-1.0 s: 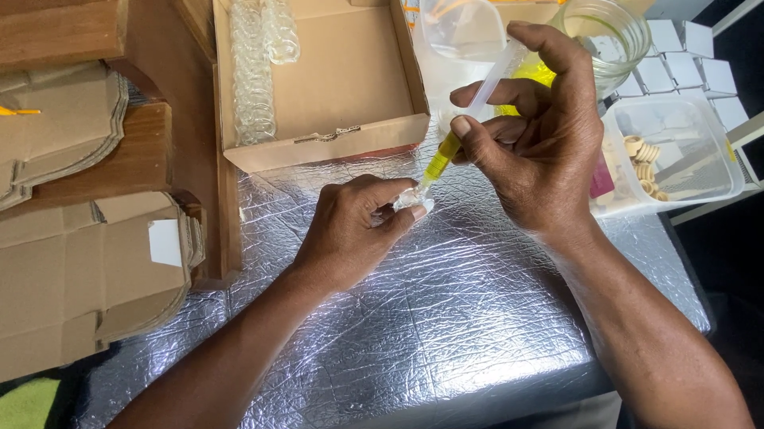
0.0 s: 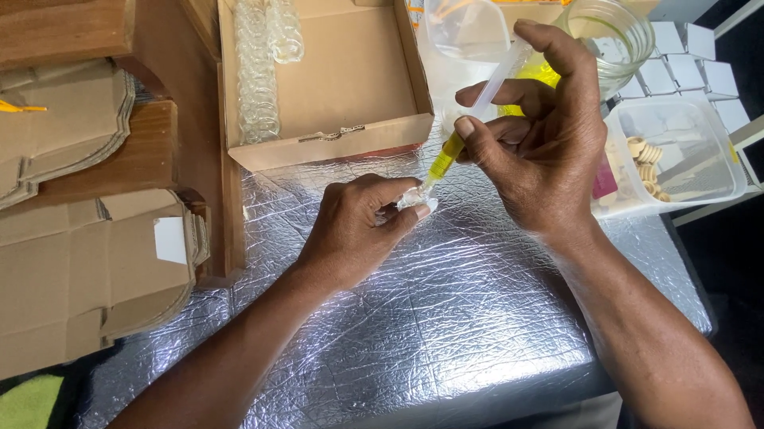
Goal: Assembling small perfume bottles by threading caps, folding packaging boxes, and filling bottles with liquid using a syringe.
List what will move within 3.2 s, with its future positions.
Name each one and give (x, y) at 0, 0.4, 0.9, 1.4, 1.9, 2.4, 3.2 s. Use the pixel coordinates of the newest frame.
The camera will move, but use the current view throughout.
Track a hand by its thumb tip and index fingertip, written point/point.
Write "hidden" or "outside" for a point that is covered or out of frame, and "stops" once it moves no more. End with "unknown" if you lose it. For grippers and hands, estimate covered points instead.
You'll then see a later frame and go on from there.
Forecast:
right hand: (460, 116)/(523, 35) (459, 117)/(519, 36) (458, 122)/(519, 41) (453, 143)/(518, 68) (454, 137)/(519, 62) stops

